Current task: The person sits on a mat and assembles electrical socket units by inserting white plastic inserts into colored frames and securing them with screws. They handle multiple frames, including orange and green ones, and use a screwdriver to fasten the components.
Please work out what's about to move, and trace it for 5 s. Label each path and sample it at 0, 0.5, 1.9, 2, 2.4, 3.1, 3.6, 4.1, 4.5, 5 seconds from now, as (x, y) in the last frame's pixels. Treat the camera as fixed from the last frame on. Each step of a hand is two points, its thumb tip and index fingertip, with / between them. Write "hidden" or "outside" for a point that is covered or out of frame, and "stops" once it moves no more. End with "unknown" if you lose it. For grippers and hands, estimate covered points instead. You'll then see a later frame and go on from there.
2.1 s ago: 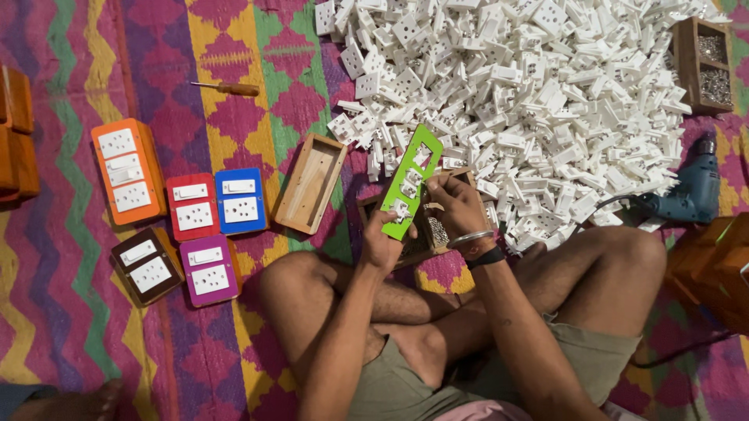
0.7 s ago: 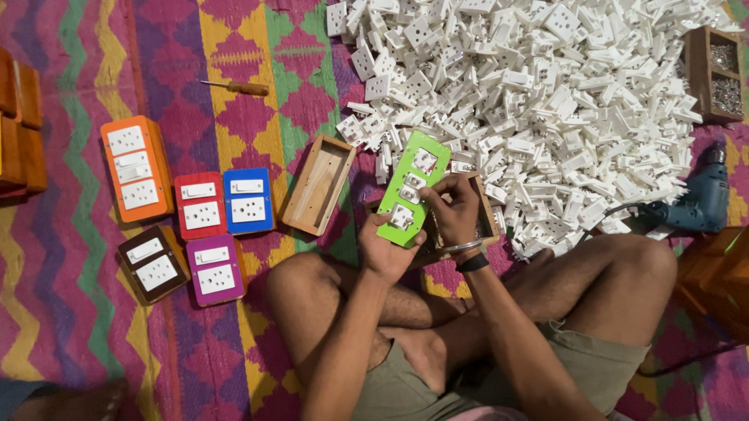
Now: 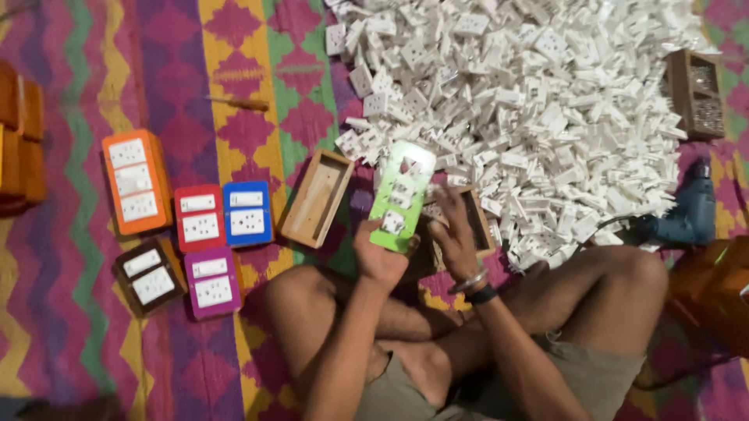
left hand: (378, 213)/(397, 197) (383, 212)/(399, 197) (388, 217)/(406, 203) (387, 217)/(406, 203) (388, 217)/(407, 203) (386, 216)/(402, 204) (387, 217)/(405, 202) (386, 217)/(405, 202) (387, 216)/(405, 202) (393, 218)/(410, 207)
right hand: (427, 220)/(424, 196) (441, 235)/(436, 227) (421, 205)/(425, 206) (420, 206)/(427, 204) (423, 205)/(422, 203) (419, 210)/(420, 202) (420, 208)/(425, 204) (417, 207)/(428, 205) (420, 209)/(424, 202) (423, 210)/(427, 206)

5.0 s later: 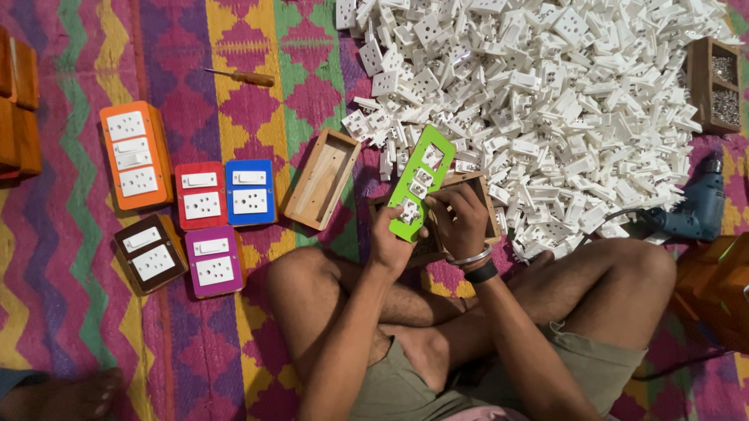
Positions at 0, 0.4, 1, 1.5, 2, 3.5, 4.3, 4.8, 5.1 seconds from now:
left hand: (398, 207)/(415, 196) (391, 204)/(411, 191) (385, 201)/(403, 189) (403, 204)/(419, 193) (408, 208)/(422, 184) (412, 215)/(422, 175) (421, 219)/(429, 181) (415, 206)/(423, 186) (411, 206)/(412, 183)
right hand: (430, 200)/(434, 196) (424, 210)/(435, 188) (431, 224)/(425, 212) (445, 223)/(442, 221) (451, 204)/(452, 201) (434, 181)/(438, 176) (449, 171)/(460, 171) (449, 237)/(444, 229) (449, 239)/(441, 231)

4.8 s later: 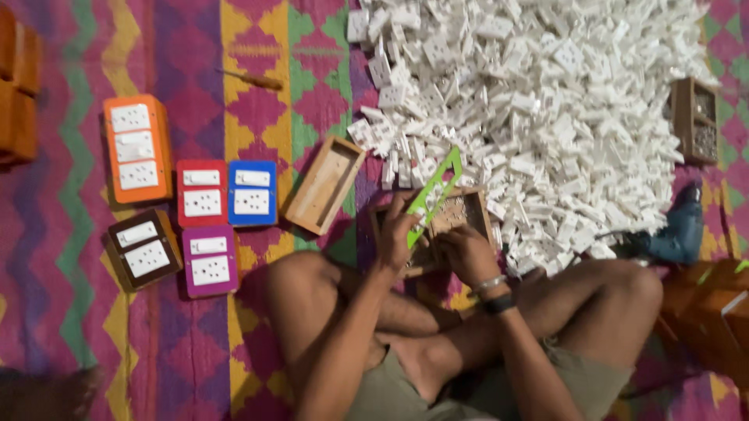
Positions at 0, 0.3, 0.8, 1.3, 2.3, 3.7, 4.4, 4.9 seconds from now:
green switch plate frame: (433, 196) (429, 193) (430, 198) (435, 190) (435, 189) (413, 186) (400, 181) (419, 199)
white plastic socket insert: hidden hidden hidden hidden hidden hidden (483, 105) (436, 188)
left hand: (416, 213)/(423, 194) (412, 213)/(413, 191) (416, 216)/(420, 200) (422, 215)/(426, 200) (429, 219)/(427, 199) (403, 222)/(385, 169) (400, 227)/(372, 176) (402, 226)/(401, 180)
right hand: (445, 246)/(440, 238) (444, 247)/(437, 240) (449, 221)/(451, 216) (440, 200)/(441, 196) (448, 192)/(461, 188) (479, 169)/(485, 159) (477, 109)/(488, 93) (444, 197)/(457, 186)

